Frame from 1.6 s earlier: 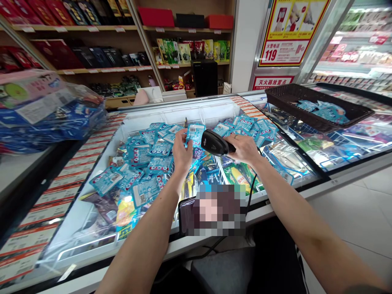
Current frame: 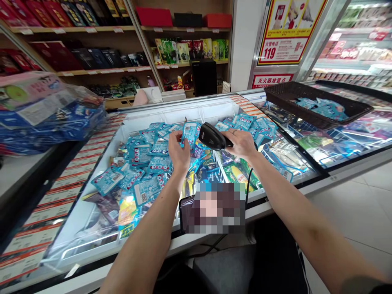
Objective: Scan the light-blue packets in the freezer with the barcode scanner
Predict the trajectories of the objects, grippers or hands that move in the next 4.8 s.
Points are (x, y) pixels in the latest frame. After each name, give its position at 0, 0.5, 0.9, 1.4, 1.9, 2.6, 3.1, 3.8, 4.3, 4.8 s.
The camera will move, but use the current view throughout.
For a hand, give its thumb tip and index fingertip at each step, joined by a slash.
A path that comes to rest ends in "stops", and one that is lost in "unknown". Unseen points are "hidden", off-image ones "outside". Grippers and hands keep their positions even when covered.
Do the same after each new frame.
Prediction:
black corded barcode scanner: (214, 137) (205, 130) (224, 121) (225, 124) (229, 124) (224, 128) (222, 131) (215, 139) stops
light-blue packet: (190, 134) (182, 140) (179, 133) hidden hidden hidden hidden hidden hidden hidden
light-blue packet: hidden hidden hidden hidden hidden (209, 139) (202, 140) (179, 130) stops
left hand: (188, 139)/(182, 133) (179, 143)/(173, 135) (192, 145)/(191, 135) (214, 149)/(217, 137) (231, 157)/(238, 144) (213, 146)/(209, 133) (207, 149)/(201, 136) (182, 136)/(177, 137) stops
right hand: (223, 143)/(220, 135) (217, 137)/(213, 127) (229, 133)/(230, 125) (232, 134)/(233, 125) (235, 133)/(237, 125) (232, 137)/(233, 130) (230, 139)/(230, 133) (225, 146)/(222, 137) stops

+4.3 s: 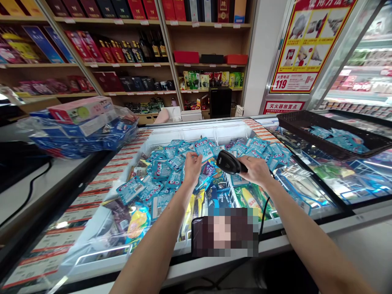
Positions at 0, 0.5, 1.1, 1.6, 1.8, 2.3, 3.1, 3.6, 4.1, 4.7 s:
black corded barcode scanner: (230, 163) (231, 161) (238, 153) (237, 153) (237, 154) (233, 158) (230, 163) (230, 163) (242, 150) (240, 151)
light-blue packet: hidden hidden hidden (216, 153) (215, 155) (210, 155) (211, 155) (211, 155) (201, 156) (205, 160)
left hand: (204, 155)/(198, 155) (202, 155)/(198, 154) (211, 164)/(213, 162) (217, 162)/(218, 159) (216, 162)/(215, 155) (210, 159)/(208, 149) (207, 156)/(208, 150) (207, 157)/(208, 150) (201, 158)/(204, 153) (228, 174)/(238, 170)
right hand: (239, 169)/(237, 161) (240, 167)/(238, 160) (244, 162)/(245, 155) (244, 161)/(244, 154) (244, 161)/(244, 154) (242, 165)/(240, 157) (239, 169)/(237, 162) (240, 168)/(238, 161) (247, 158)/(249, 152) (246, 159)/(248, 153)

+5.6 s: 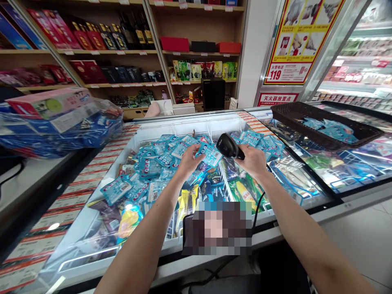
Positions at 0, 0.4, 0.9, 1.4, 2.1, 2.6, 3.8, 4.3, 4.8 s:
black corded barcode scanner: (230, 147) (225, 153) (223, 154) (223, 154) (229, 148) (234, 143) (229, 147) (223, 154) (223, 155)
light-blue packet: (210, 154) (202, 147) (201, 147) (201, 148) (192, 146) (192, 144) hidden hidden hidden
light-blue packet: hidden hidden hidden hidden hidden (220, 148) (209, 154) (203, 149) (204, 149)
left hand: (206, 155)/(203, 148) (199, 151)/(193, 147) (200, 152)/(193, 147) (200, 152)/(194, 148) (192, 150)/(184, 138) (206, 159)/(207, 153) (213, 161)/(207, 147) (201, 152)/(199, 144) (201, 152)/(200, 144)
right hand: (236, 156)/(237, 149) (233, 160)/(232, 152) (233, 162)/(230, 153) (232, 162)/(230, 153) (236, 156)/(236, 148) (239, 153)/(242, 147) (236, 156)/(237, 149) (232, 161)/(230, 153) (231, 162)/(230, 154)

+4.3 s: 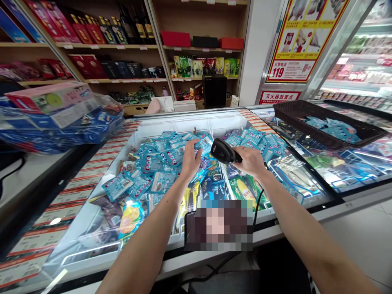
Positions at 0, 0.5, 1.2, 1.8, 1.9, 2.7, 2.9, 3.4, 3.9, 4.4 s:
black corded barcode scanner: (225, 152) (224, 153) (225, 150) (223, 152) (222, 151) (248, 143) (265, 132) (289, 126) (291, 131) (288, 133)
light-blue packet: (205, 146) (205, 147) (205, 145) (196, 140) (195, 141) hidden hidden hidden hidden hidden
bunch of light-blue packets: hidden hidden hidden (242, 139) (242, 139) (242, 139) (242, 139) (259, 137) (259, 138) (258, 141)
left hand: (202, 149)/(200, 141) (203, 149)/(202, 142) (204, 149)/(203, 141) (201, 149)/(198, 136) (200, 149)/(197, 137) (208, 151)/(211, 143) (224, 151)/(222, 140) (269, 149)/(260, 132) (266, 153)/(259, 138) (263, 154)/(259, 143)
right hand: (234, 159)/(232, 150) (232, 160)/(231, 151) (233, 158)/(231, 150) (232, 158)/(230, 150) (232, 158)/(229, 149) (257, 152)/(257, 144) (268, 144)/(271, 140) (287, 133)/(284, 136) (289, 133)/(284, 139) (286, 136)/(281, 140)

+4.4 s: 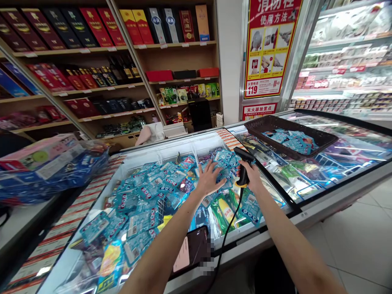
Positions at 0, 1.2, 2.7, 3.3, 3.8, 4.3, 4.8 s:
black corded barcode scanner: (244, 158) (230, 166) (208, 168) (198, 179) (198, 184) (197, 187) (204, 178)
bunch of light-blue packets: (220, 169) (197, 181) (196, 181) hidden hidden hidden hidden
light-blue packet: hidden hidden (187, 184) (171, 176) (172, 176) (173, 176) (164, 176)
left hand: (226, 180)/(224, 168) (197, 185)/(195, 177) (190, 183)/(187, 179) (170, 177)/(167, 173) unknown
right hand: (242, 162)/(241, 165) (229, 171)/(228, 174) (207, 180)/(212, 180) (207, 188)/(205, 179) (206, 192)/(204, 183) (204, 194)/(204, 185) (211, 187)/(210, 178)

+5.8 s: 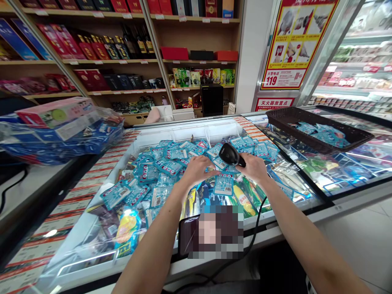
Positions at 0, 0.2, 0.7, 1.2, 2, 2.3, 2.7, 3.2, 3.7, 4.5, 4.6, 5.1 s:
black corded barcode scanner: (232, 155) (232, 155) (233, 153) (228, 161) (227, 163) (227, 163) (227, 163) (228, 161) (230, 158) stops
light-blue packet: (224, 185) (224, 184) (206, 159) (205, 157) (205, 158) (205, 158) (206, 158) (195, 154) (195, 150) hidden hidden hidden
left hand: (217, 172)/(215, 168) (223, 185)/(220, 171) (204, 160)/(198, 153) (202, 159)/(197, 150) (201, 158)/(197, 151) (201, 158)/(197, 150) (201, 158)/(197, 150) (195, 157)/(190, 146) (201, 163)/(205, 159) (210, 162)/(209, 164) (209, 162)/(209, 158) (206, 161)/(202, 151)

